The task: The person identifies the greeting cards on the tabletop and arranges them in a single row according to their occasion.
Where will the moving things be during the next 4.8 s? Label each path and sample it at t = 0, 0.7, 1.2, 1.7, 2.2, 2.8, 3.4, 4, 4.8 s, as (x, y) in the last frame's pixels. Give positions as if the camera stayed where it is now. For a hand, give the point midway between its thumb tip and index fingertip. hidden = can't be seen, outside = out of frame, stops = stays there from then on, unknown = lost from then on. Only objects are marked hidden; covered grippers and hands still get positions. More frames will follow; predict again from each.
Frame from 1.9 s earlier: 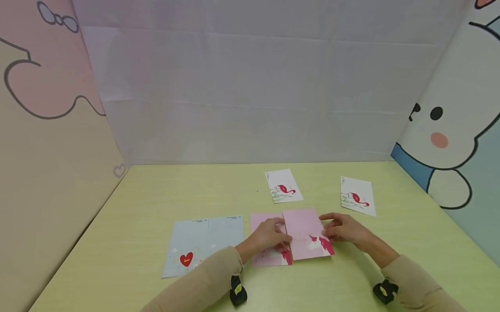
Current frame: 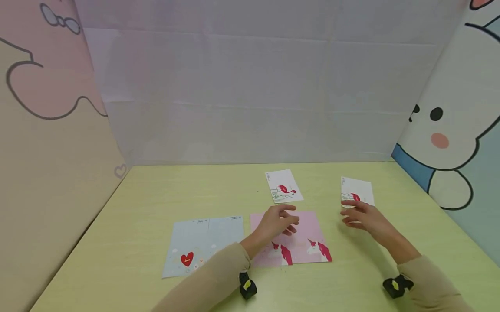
white flamingo greeting card: (358, 195) (358, 195) (358, 195) (358, 195) (358, 195) (358, 195) (351, 198) (353, 199) (350, 203)

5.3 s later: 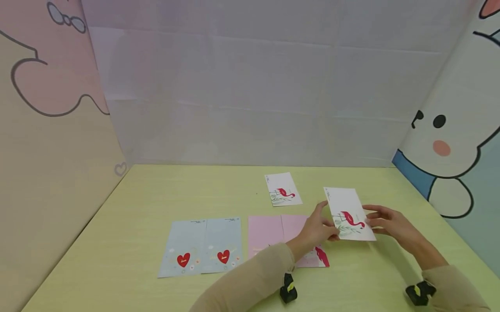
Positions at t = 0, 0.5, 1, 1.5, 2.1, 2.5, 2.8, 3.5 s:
white flamingo greeting card: (349, 214) (350, 224) (352, 232) (351, 237) (350, 239) stops
left hand: (333, 216) (332, 223) (333, 231) (334, 241) (332, 237) (332, 239) (327, 215) (269, 180)
right hand: (363, 213) (365, 221) (366, 229) (365, 235) (364, 238) (365, 237) (365, 220) (353, 187)

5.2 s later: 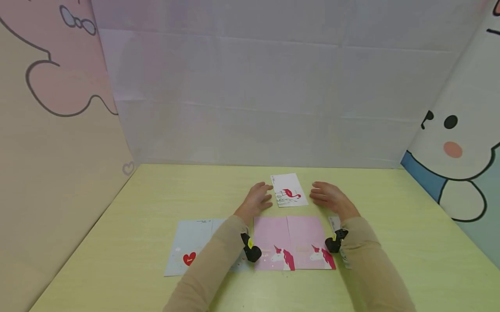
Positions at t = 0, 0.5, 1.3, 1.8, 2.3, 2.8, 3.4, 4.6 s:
white flamingo greeting card: (289, 190) (289, 190) (288, 190) (288, 188) (299, 184) (308, 185) (326, 193) (364, 213)
left hand: (266, 185) (269, 185) (272, 189) (274, 188) (283, 186) (292, 187) (310, 193) (347, 211)
right hand: (314, 185) (309, 186) (308, 187) (307, 188) (311, 187) (319, 187) (339, 194) (380, 210)

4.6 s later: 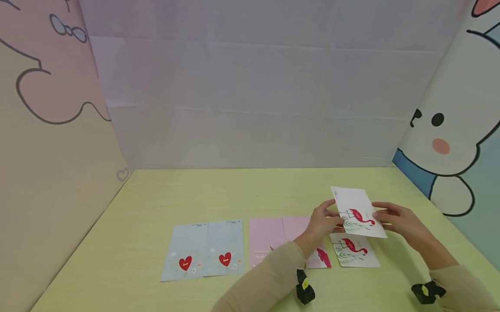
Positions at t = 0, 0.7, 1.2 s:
white flamingo greeting card: (357, 211) (375, 224) (385, 231)
left hand: (339, 209) (357, 224) (368, 236)
right hand: (373, 208) (389, 217) (396, 224)

